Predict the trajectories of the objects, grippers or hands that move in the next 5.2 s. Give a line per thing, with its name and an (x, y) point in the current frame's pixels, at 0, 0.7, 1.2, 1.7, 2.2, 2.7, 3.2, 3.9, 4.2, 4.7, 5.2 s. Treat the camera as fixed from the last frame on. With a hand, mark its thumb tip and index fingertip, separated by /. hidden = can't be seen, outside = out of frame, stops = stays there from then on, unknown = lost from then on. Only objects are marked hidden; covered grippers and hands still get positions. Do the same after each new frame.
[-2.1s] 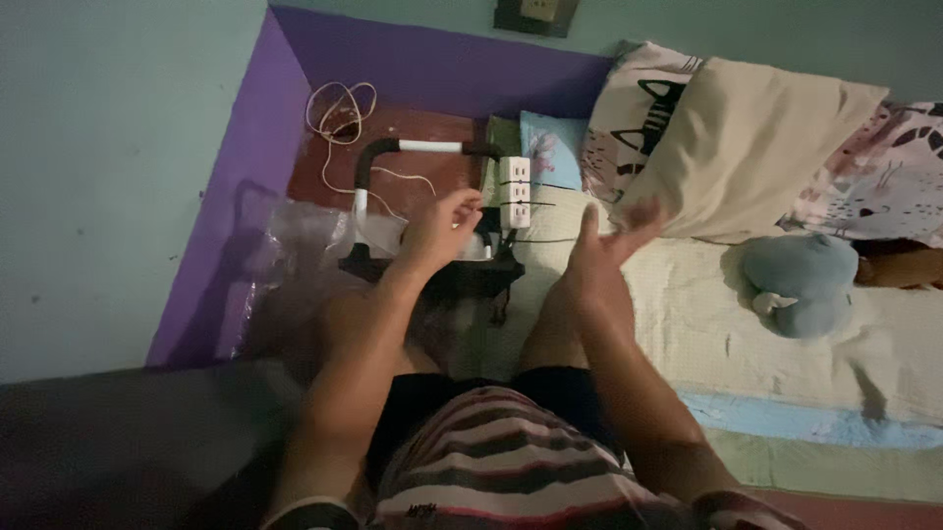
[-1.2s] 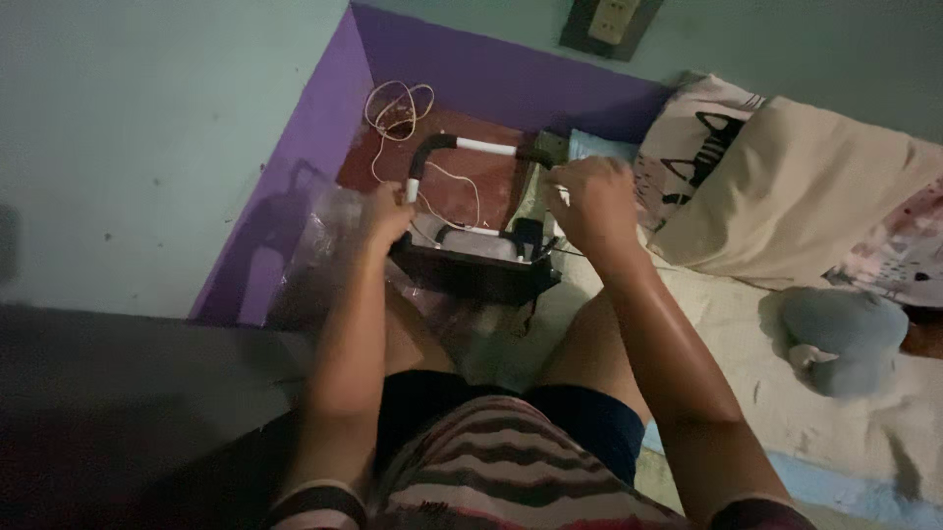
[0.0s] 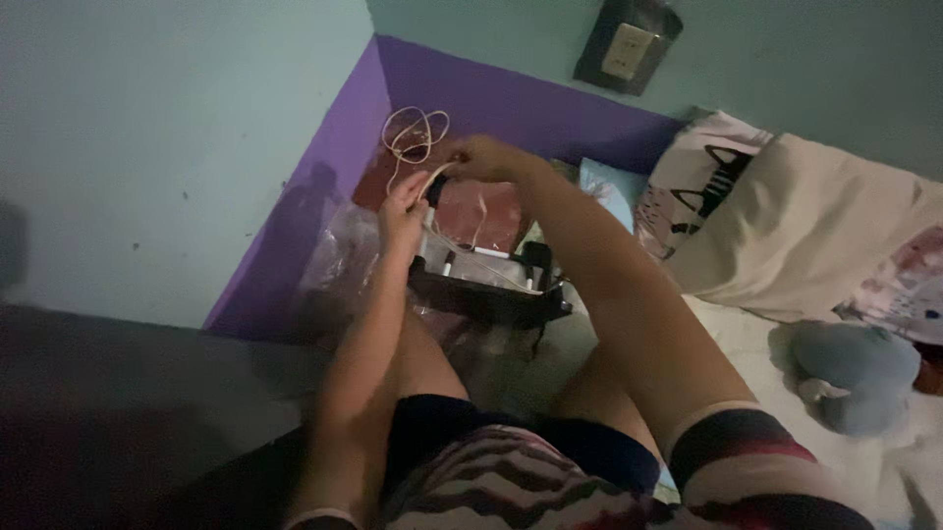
white power strip cord: (435, 174) (456, 163) (432, 199) (417, 213) (422, 272) (425, 277) (428, 271) (430, 257) (430, 257) (426, 126) (426, 126)
left hand: (427, 202)/(423, 175) (426, 217)/(416, 212) (415, 262)/(406, 260) (407, 274)/(404, 271) (413, 261)/(417, 259) (416, 261)/(420, 262) (418, 255)/(410, 254) (423, 238)/(414, 235) (426, 234)/(417, 231) (477, 202)/(444, 149) (516, 201)/(498, 134)
right hand: (447, 173)/(443, 164) (507, 130)/(515, 119) (471, 175)/(483, 164) (469, 204)/(464, 181) (468, 200)/(466, 178) (448, 222)/(433, 183) (438, 222)/(425, 192) (496, 180)/(486, 163) (511, 183)/(508, 172) (508, 171)/(512, 129) (554, 155)/(553, 108)

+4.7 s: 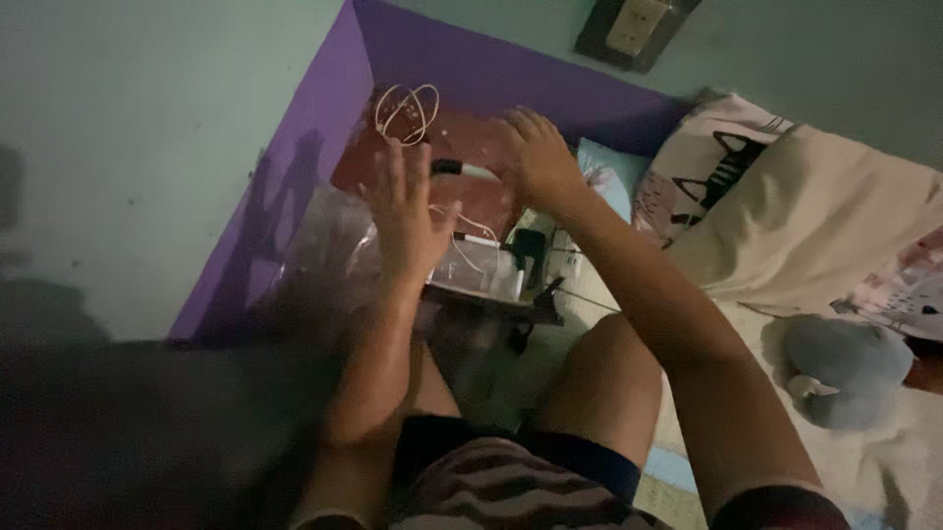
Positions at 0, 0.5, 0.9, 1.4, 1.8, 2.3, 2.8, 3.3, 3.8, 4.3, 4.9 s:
left hand: (461, 204)/(422, 147) (504, 210)/(483, 136) (641, 165)/outside unknown
right hand: (496, 167)/(501, 120) (548, 158)/(549, 103) (723, 158)/(773, 45) unknown

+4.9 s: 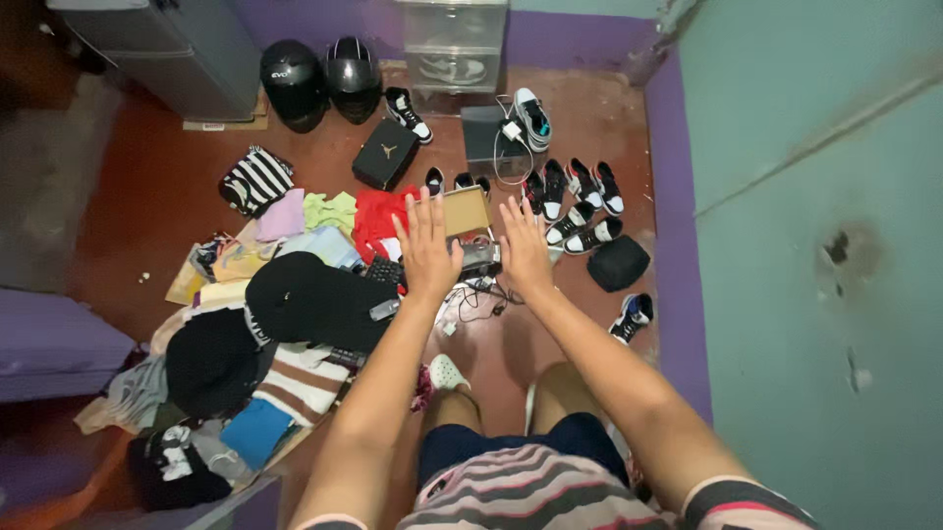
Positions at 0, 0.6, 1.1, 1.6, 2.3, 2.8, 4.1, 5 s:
cable tie pack with orange label: hidden (476, 245) (472, 256) (474, 249) (462, 227) (458, 231) (463, 233) (453, 232)
black cable tie: hidden hidden hidden hidden hidden hidden (472, 205) (485, 223)
left hand: (454, 244)/(436, 196) (470, 238)/(465, 217) (464, 254)/(463, 230) (464, 241)/(467, 227) (453, 216)/(447, 205) (453, 218)/(449, 211) (457, 218)/(454, 208) (444, 219)/(436, 210)
right hand: (503, 237)/(503, 203) (484, 232)/(482, 228) (484, 253)/(485, 246) (473, 229)/(479, 230) (464, 213)/(462, 207) (462, 214)/(463, 209) (474, 198)/(476, 196) (543, 179)/(542, 178)

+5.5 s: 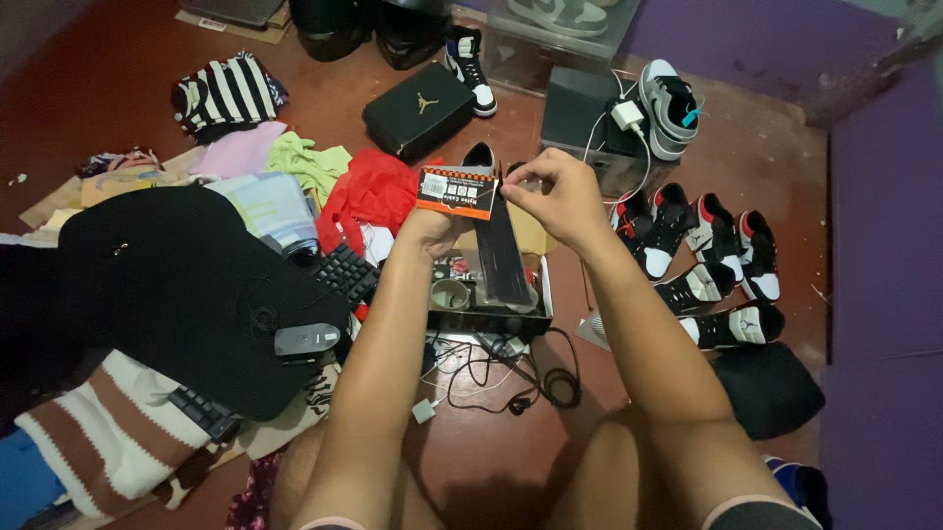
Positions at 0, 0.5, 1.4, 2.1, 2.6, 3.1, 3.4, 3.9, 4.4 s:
cable tie pack with orange label: (483, 224) (488, 228) (480, 241) (480, 274) (480, 274) (480, 274) (480, 274) (480, 274) hidden
black cable tie: (567, 236) (573, 250) (598, 219) (578, 238) (554, 210) (558, 5) hidden hidden hidden
black cable tie: (500, 177) (510, 173) (583, 148) (530, 197) (513, 193) (531, 24) hidden hidden hidden
left hand: (474, 184)/(481, 181) (483, 189)/(487, 180) (468, 203)/(474, 194) (468, 210)/(468, 201) (509, 204)/(511, 203) (524, 92)/(523, 90) outside unknown
right hand: (505, 192)/(513, 183) (513, 183)/(518, 179) (631, 108)/(634, 104) (568, 136)/(570, 136) (565, 131)/(563, 125) outside unknown

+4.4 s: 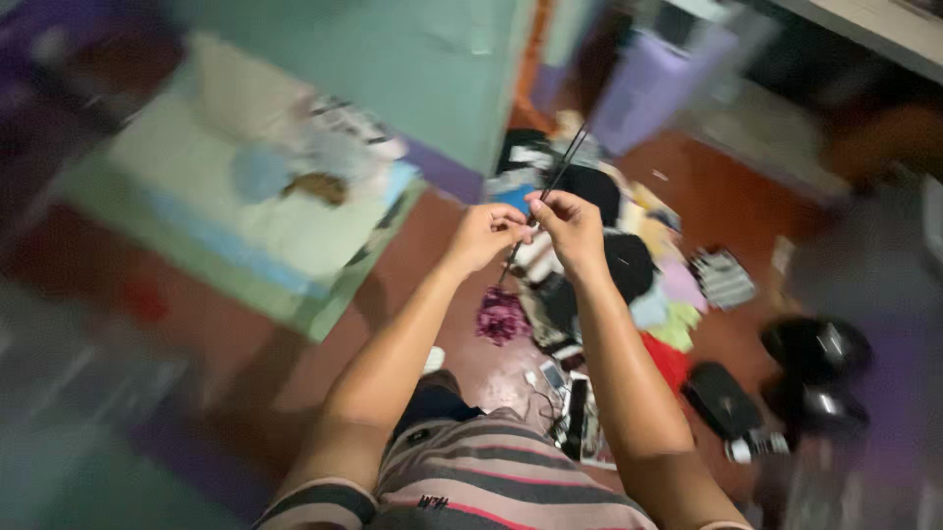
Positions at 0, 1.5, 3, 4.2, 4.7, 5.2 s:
black cable tie: (548, 191) outside outside outside (53, 18) (67, 48)
black cable tie: (536, 206) outside outside outside (52, 21) (55, 48)
left hand: (527, 230)/(530, 226) outside outside outside (47, 34)/(51, 32) (53, 48)/(57, 47)
right hand: (535, 203)/(529, 203) outside outside outside (48, 27)/(53, 30) (70, 47)/(75, 49)

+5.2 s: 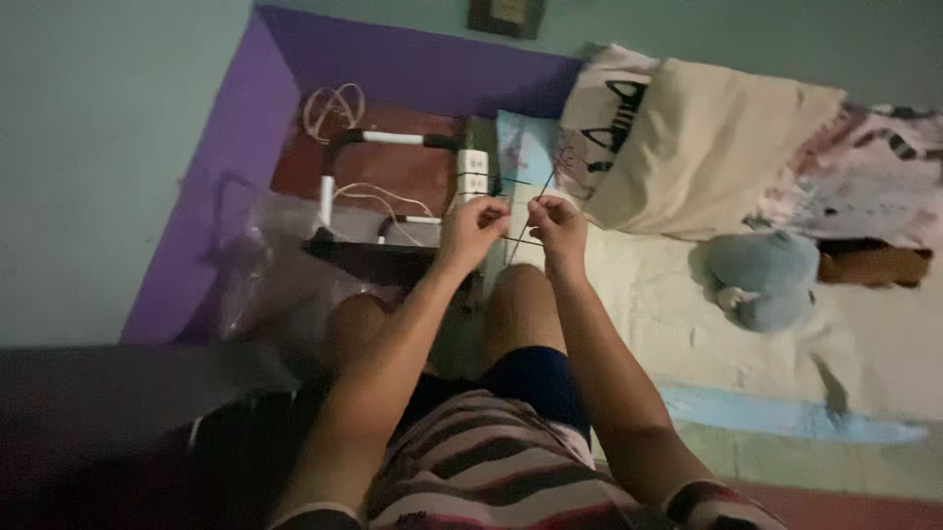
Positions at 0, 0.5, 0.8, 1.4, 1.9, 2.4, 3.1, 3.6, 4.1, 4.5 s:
black cable tie: (533, 206) (594, 194) (568, 190) (559, 219) (551, 221) (541, 223) stops
black cable tie: (510, 218) (584, 190) (569, 180) (563, 200) (521, 153) (366, 203) (306, 212) (303, 210) (303, 217) (308, 216)
left hand: (508, 220)/(507, 213) (580, 207)/(575, 207) (569, 203)/(564, 206) (563, 203)/(559, 202) (518, 154)/(510, 152) (321, 205)/(319, 202) (316, 211)/(315, 211) (314, 208)/(313, 211) (314, 212)/(318, 213) (317, 213)/(326, 215)
right hand: (534, 202)/(536, 203) (592, 198)/(588, 199) (565, 203)/(564, 204) (562, 208)/(563, 210) (513, 132)/(510, 133) (389, 206)/(397, 198) (330, 215)/(336, 213) (331, 214)/(336, 211) (339, 219)/(338, 201) (333, 217)/(336, 211)

